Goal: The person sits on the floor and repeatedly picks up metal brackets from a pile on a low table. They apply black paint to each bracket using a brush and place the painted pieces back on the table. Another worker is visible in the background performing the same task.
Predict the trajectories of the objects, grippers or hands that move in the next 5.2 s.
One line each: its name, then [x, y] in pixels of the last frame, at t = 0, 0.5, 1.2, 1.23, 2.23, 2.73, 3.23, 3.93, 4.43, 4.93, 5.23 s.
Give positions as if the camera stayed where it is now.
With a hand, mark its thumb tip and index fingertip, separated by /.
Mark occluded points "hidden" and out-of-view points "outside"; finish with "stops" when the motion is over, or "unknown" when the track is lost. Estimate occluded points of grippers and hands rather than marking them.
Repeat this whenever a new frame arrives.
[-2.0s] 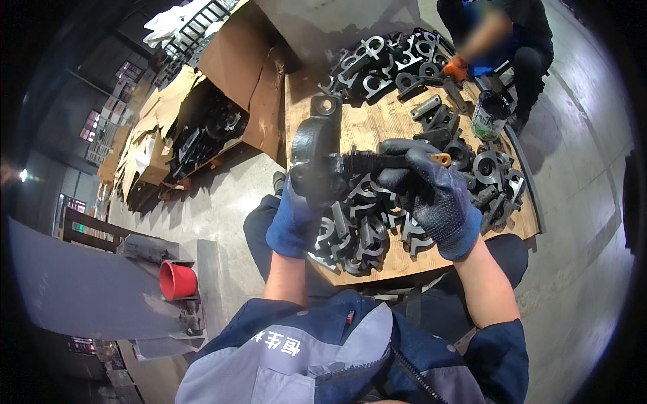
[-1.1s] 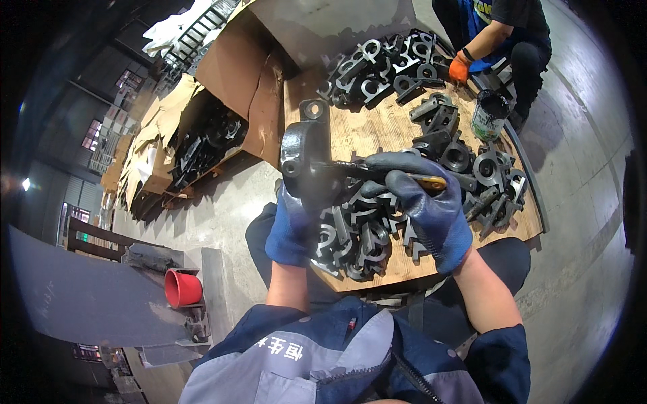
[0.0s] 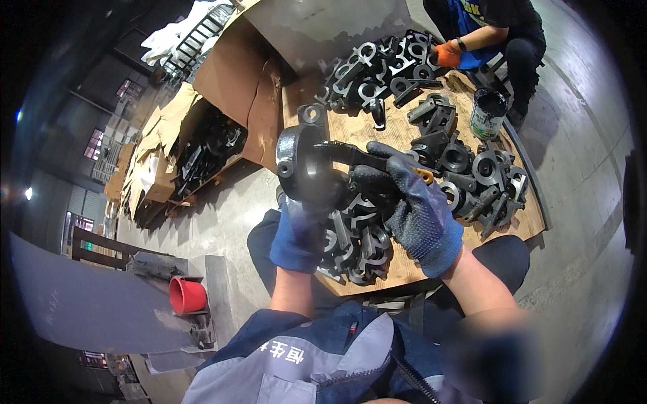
paintbrush with yellow-tipped handle: [374, 162] [387, 164] [383, 174] [382, 176] [379, 161] [379, 176] [406, 143] [346, 198] [340, 198] [347, 196] [349, 190]
metal ring bracket: [305, 160] [308, 165] [304, 165] [305, 165] [313, 155] [306, 161] [311, 167] [283, 169] [302, 158] [308, 158] [313, 157]
left hand: [339, 186]/[337, 168] [342, 192]/[341, 173] [335, 190]/[331, 176] [335, 191]/[330, 176] [340, 176]/[341, 166] [336, 183]/[331, 166] [312, 183]/[290, 162] [276, 180]/[239, 168] [289, 179]/[253, 160] [297, 174]/[261, 157] [298, 175]/[267, 155]
right hand: [401, 163]/[373, 153] [413, 157]/[387, 153] [399, 166]/[377, 162] [397, 168]/[376, 165] [403, 171]/[380, 153] [398, 191]/[382, 165] [422, 169]/[422, 135] [361, 209]/[352, 192] [344, 212]/[339, 189] [348, 208]/[342, 184] [349, 203]/[343, 180]

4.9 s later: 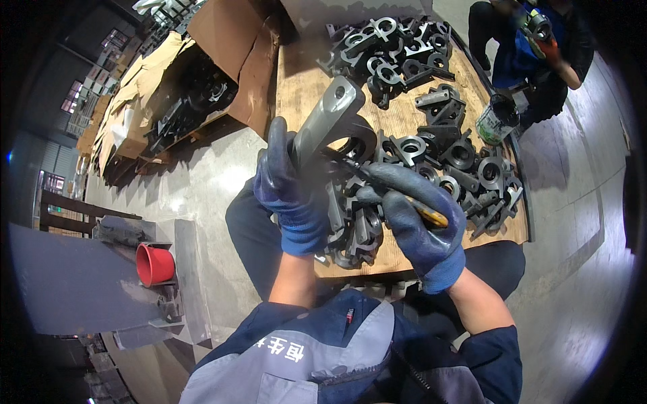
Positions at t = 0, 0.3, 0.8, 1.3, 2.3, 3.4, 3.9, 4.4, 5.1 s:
paintbrush with yellow-tipped handle: [388, 189] [391, 183] [389, 192] [387, 204] [450, 171] [445, 160] [488, 137] [512, 148] [523, 122]
metal ring bracket: [334, 131] [338, 131] [339, 137] [346, 141] [328, 153] [343, 150] [313, 147] [361, 145] [361, 145]
metal ring bracket: [379, 93] [379, 93] [379, 93] [379, 93] [379, 93] [379, 93] [379, 93] [379, 93] [360, 111]
left hand: [313, 148]/[276, 120] [313, 149]/[284, 119] [332, 150]/[294, 117] [337, 155]/[306, 118] [353, 197]/[360, 175] [351, 181]/[365, 180] [304, 169]/[301, 169] [360, 111]/[346, 100] [357, 117]/[353, 112]
right hand: [389, 204]/[382, 173] [390, 198]/[383, 168] [386, 204]/[378, 173] [386, 209]/[374, 178] [488, 176]/[470, 156] [466, 158]/[450, 144] [521, 146]/[505, 130] [514, 162]/[523, 147] [526, 118]/[526, 117]

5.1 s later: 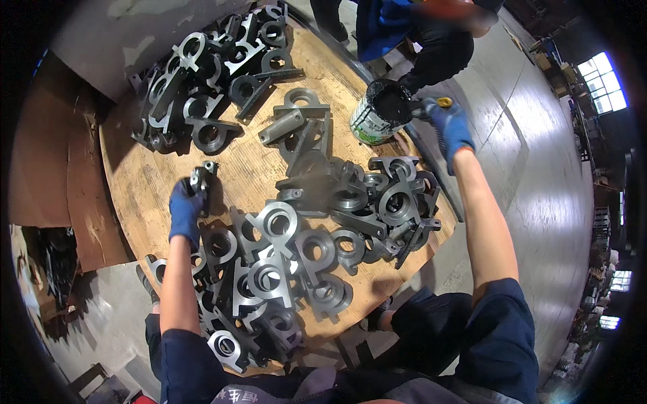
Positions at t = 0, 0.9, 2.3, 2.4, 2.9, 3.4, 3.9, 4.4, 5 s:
paintbrush with yellow-tipped handle: [423, 108] [412, 124] outside outside outside outside outside outside outside
metal ring bracket: [201, 185] [195, 182] hidden hidden outside outside outside outside outside
left hand: [202, 190]/[195, 184] [204, 185]/[208, 193] outside outside outside outside outside outside outside/[211, 402]
right hand: [426, 103]/[424, 98] [419, 129]/[414, 121] outside outside outside outside outside outside outside

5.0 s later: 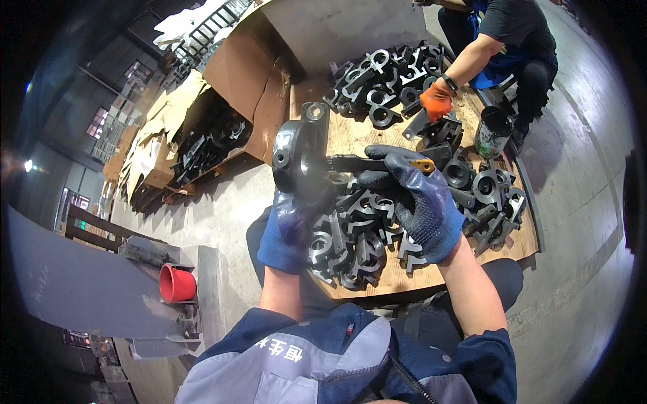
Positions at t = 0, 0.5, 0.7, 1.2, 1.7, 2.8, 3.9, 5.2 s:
paintbrush with yellow-tipped handle: [379, 165] [370, 162] [374, 168] [373, 173] [427, 129] [499, 156] [475, 159] [394, 188]
metal ring bracket: [299, 155] [305, 158] [306, 158] [308, 160] [307, 182] [337, 173] [337, 173] hidden
metal ring bracket: [382, 117] [382, 117] [382, 117] [382, 117] [382, 117] [382, 117] [372, 146] [327, 178]
left hand: [323, 186]/[324, 176] [334, 185]/[331, 171] [333, 184]/[330, 172] [331, 193]/[325, 173] [296, 192]/[285, 184] [314, 173]/[308, 169] [371, 162]/[378, 166] [341, 218]/[346, 197]
right hand: [399, 164]/[375, 154] [393, 168]/[369, 153] [398, 170]/[373, 157] [389, 200]/[374, 165] [453, 147]/[446, 120] [520, 163]/[507, 147] [486, 168]/[488, 155] [414, 202]/[396, 177]

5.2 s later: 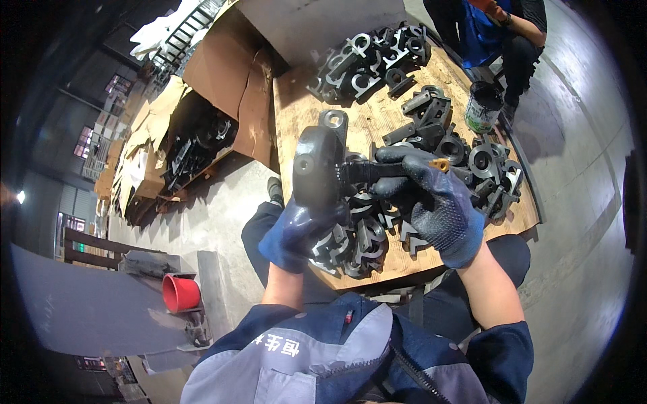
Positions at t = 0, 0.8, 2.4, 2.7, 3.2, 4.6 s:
paintbrush with yellow-tipped handle: [392, 170] [395, 161] [400, 161] [389, 165] [395, 156] [418, 138]
metal ring bracket: [320, 167] [318, 157] [317, 154] [316, 156] [325, 152] [307, 180]
left hand: [339, 207]/[342, 184] [340, 196]/[345, 175] [344, 194]/[346, 173] [340, 193]/[344, 174] [347, 193]/[348, 174] [286, 192]/[281, 177]
right hand: [415, 182]/[393, 157] [406, 176]/[391, 150] [415, 161]/[397, 148] [395, 193]/[386, 154] [403, 180]/[392, 150] [427, 160]/[434, 126]

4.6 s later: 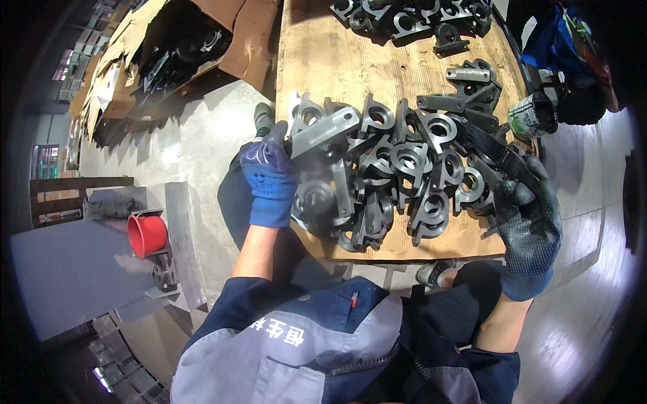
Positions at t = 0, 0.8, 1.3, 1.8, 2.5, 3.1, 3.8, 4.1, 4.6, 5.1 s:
paintbrush with yellow-tipped handle: [503, 159] [518, 201] [548, 259] [518, 253] [519, 253] [529, 248] [552, 217] [552, 204] [543, 186] [578, 150]
metal ring bracket: [323, 136] [463, 114] [517, 196] [515, 196] [512, 195] [477, 176] [378, 93] [379, 104] hidden hidden
left hand: [289, 145]/[285, 124] [432, 126]/[430, 102] [490, 190]/[497, 171] [490, 191]/[498, 173] [475, 194]/[492, 168] [448, 172]/[452, 158] [355, 100]/[348, 97] [372, 99]/[359, 91] [403, 33]/[401, 31] [401, 48]/[402, 45]
right hand: [503, 190]/[529, 159] [535, 226]/[524, 198] [541, 275]/[552, 252] [493, 287]/[519, 249] [499, 267]/[518, 238] [520, 267]/[531, 239] [560, 230]/[559, 212] [564, 216]/[558, 204] [555, 197]/[552, 193] [581, 153]/[580, 145]

